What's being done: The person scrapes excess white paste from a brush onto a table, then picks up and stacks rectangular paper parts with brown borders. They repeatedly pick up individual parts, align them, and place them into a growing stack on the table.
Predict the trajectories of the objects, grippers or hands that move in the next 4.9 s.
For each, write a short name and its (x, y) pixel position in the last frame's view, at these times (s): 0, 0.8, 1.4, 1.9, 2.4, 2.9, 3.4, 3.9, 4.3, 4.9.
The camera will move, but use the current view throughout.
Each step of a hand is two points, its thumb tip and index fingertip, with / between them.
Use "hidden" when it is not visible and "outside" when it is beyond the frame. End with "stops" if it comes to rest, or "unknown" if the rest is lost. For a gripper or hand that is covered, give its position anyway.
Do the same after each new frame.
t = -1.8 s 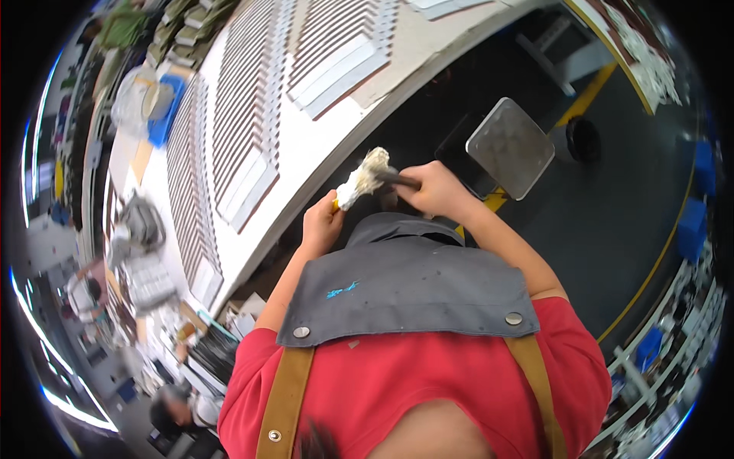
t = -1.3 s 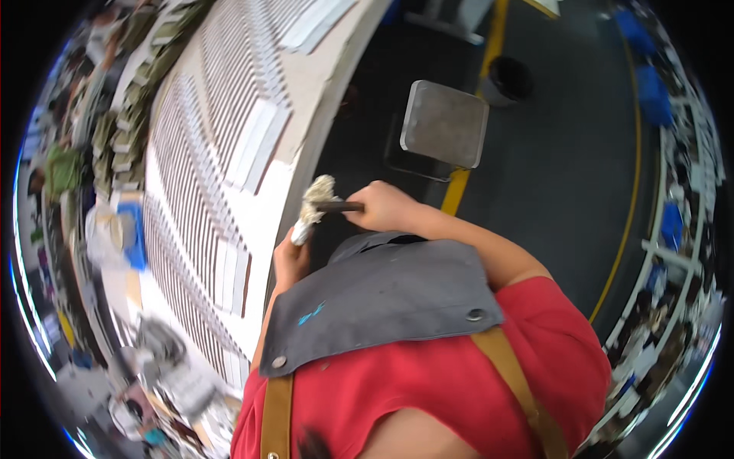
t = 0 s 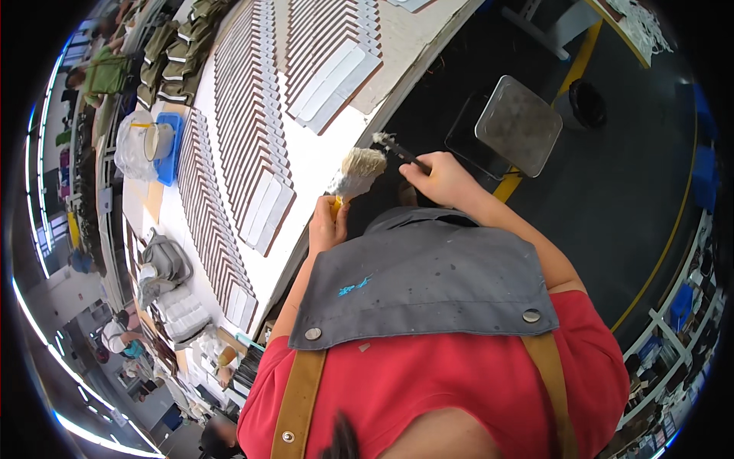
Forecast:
yellow-handled paste brush: (350, 182) (344, 189) (345, 193) (346, 196) (344, 196) (343, 194) (343, 195) (336, 199) (336, 201) (338, 207)
dark metal scraper: (403, 153) (393, 168) (377, 178) (371, 179) (370, 176) (371, 172) (371, 174) (377, 179) (380, 181) (379, 174)
left hand: (345, 205)/(336, 203) (344, 214)/(335, 213) (341, 218)/(337, 214) (337, 219)/(331, 211) (333, 220)/(328, 211) (333, 220)/(327, 208) (334, 223)/(327, 213) (331, 226)/(324, 219) stops
right hand: (404, 170)/(414, 176) (395, 182)/(400, 185) (388, 192)/(395, 194) (385, 194)/(388, 195) (384, 191)/(388, 193) (386, 187)/(393, 190) (385, 190)/(390, 192) (393, 194)/(400, 194) (395, 194)/(401, 195) (395, 188)/(402, 188)

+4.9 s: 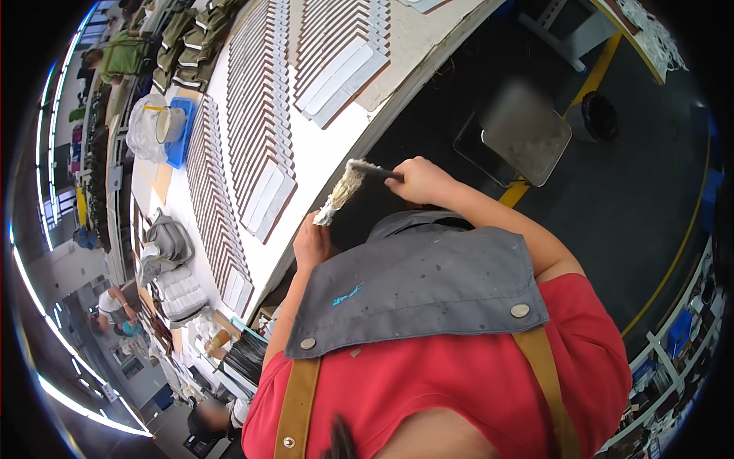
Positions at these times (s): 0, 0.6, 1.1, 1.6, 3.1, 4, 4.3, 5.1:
yellow-handled paste brush: (335, 200) (328, 206) (333, 215) (346, 214) (349, 222) (358, 223) (351, 229) (279, 239)
dark metal scraper: (376, 170) (389, 161) (388, 174) (392, 190) (403, 203) (410, 199) (409, 174) (294, 194)
left hand: (325, 222)/(319, 212) (329, 227)/(326, 224) (331, 235)/(340, 241) (339, 235)/(350, 248) (342, 243)/(347, 250) (347, 241)/(354, 255) (346, 252)/(348, 258) (270, 255)/(288, 262)
right hand: (391, 185)/(398, 185) (402, 177)/(410, 179) (402, 190)/(409, 191) (412, 196)/(418, 198) (415, 208)/(421, 207) (424, 209)/(426, 206) (421, 188)/(426, 188) (302, 205)/(310, 200)

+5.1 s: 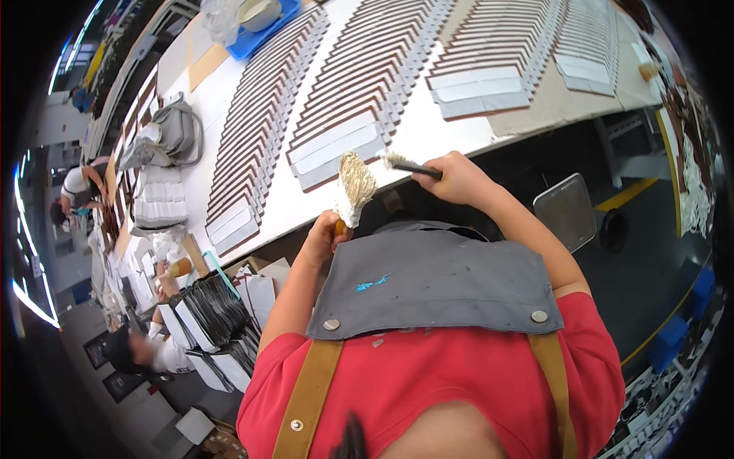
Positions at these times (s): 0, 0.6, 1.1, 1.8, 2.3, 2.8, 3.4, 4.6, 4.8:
yellow-handled paste brush: (352, 200) (282, 170) (267, 159) (265, 157) (266, 158) (264, 159) (269, 156) (251, 149) (252, 147)
dark metal scraper: (414, 168) (309, 128) (288, 119) (282, 129) (275, 130) (270, 124) (269, 120) (270, 103) (264, 117)
left hand: (334, 212)/(346, 229) (267, 184)/(278, 202) (253, 173)/(265, 188) (253, 170)/(263, 187) (257, 174)/(260, 184) (251, 175)/(258, 184) (257, 175)/(263, 179) (252, 168)/(248, 170) (252, 166)/(247, 167)
right hand: (420, 183)/(425, 183) (323, 142)/(334, 144) (300, 132)/(310, 132) (299, 135)/(305, 134) (295, 131)/(296, 130) (290, 124)/(290, 122) (289, 120)/(295, 119) (286, 112)/(296, 113) (282, 123)/(289, 124)

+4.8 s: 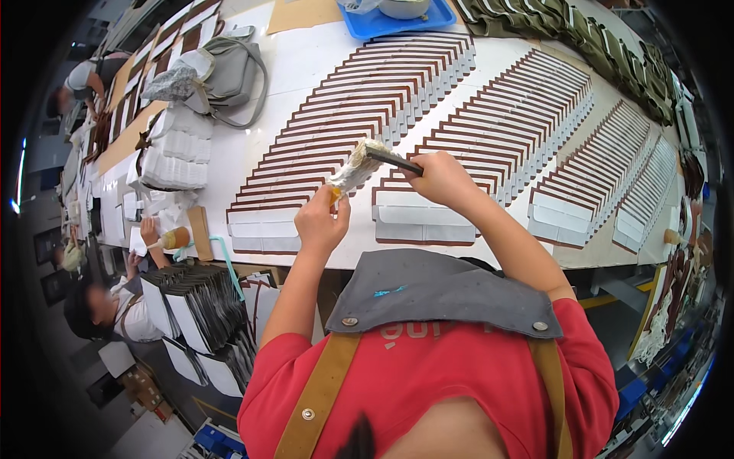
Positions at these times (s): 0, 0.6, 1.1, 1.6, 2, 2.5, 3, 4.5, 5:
yellow-handled paste brush: (351, 173) (351, 175) (335, 180) (332, 170) (324, 123) (326, 86) (399, 90) outside outside
dark metal scraper: (395, 160) (409, 147) (422, 132) (422, 108) (407, 54) (366, 33) (341, 26) stops
left hand: (343, 198)/(336, 195) (342, 201)/(335, 198) (332, 197)/(328, 191) (335, 184)/(336, 175) (335, 149)/(337, 143) (334, 108)/(345, 102) (388, 113)/(411, 115) (413, 187)/(414, 184) (407, 205)/(412, 201)
right hand: (408, 176)/(412, 178) (415, 166)/(425, 175) (426, 152)/(433, 158) (441, 130)/(444, 121) (421, 75)/(420, 64) (373, 25)/(372, 27) (405, 136)/(375, 110) (427, 28)/(426, 30) (421, 28)/(419, 32)

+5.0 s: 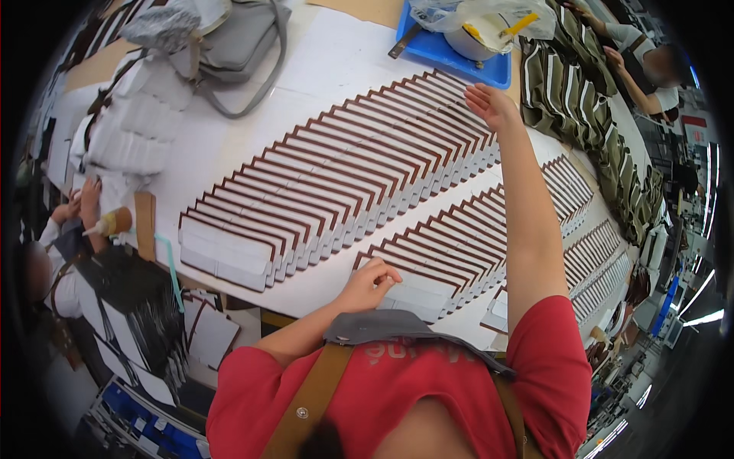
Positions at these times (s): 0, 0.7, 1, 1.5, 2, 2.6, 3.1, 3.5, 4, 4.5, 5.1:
bunch of brown-bordered white panels: (262, 225) (262, 225) (262, 225) (260, 220) (244, 238) (375, 297) (209, 354) (214, 295) (245, 250) stops
left hand: (392, 282)/(397, 279) (288, 326)/(275, 305) (267, 263)/(248, 241) (276, 223)/(256, 207) (245, 234)/(249, 201) (373, 288)/(347, 239) (171, 351)/(140, 294) (219, 332)/(204, 285) (243, 259)/(226, 239) (250, 255)/(229, 237) (250, 255)/(227, 238)
right hand: (482, 88)/(476, 88) (348, 152)/(349, 139) (350, 148)/(354, 141) (285, 160)/(290, 180) (253, 216)/(254, 210) (410, 277)/(376, 262) (172, 329)/(155, 324) (231, 281)/(213, 274) (282, 221)/(285, 225) (276, 209)/(282, 217) (300, 177)/(302, 177)

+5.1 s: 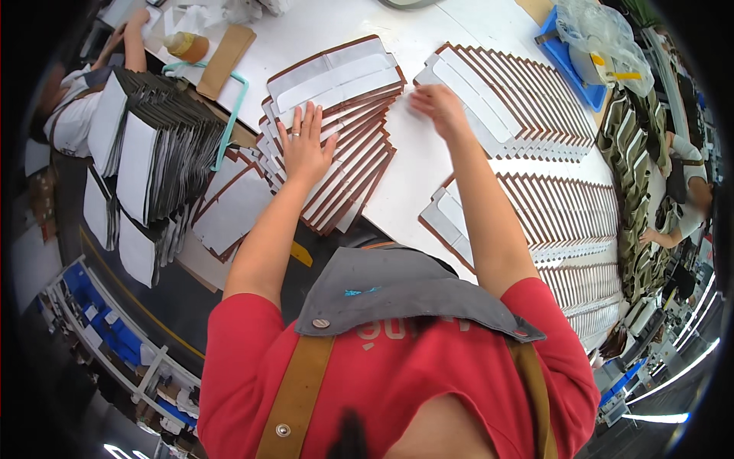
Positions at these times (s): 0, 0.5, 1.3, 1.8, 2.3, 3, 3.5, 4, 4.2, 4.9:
bunch of brown-bordered white panels: (334, 129) (332, 130) (330, 134) (328, 136) (333, 132) (319, 148) (310, 136) (322, 131) stops
right hand: (427, 86)/(425, 88) (428, 79)/(435, 78) (429, 141)/(422, 135) (414, 147)/(412, 149) (370, 180)/(371, 177) (336, 136)/(332, 110) (446, 106)/(450, 94) (571, 114)/(575, 110) stops

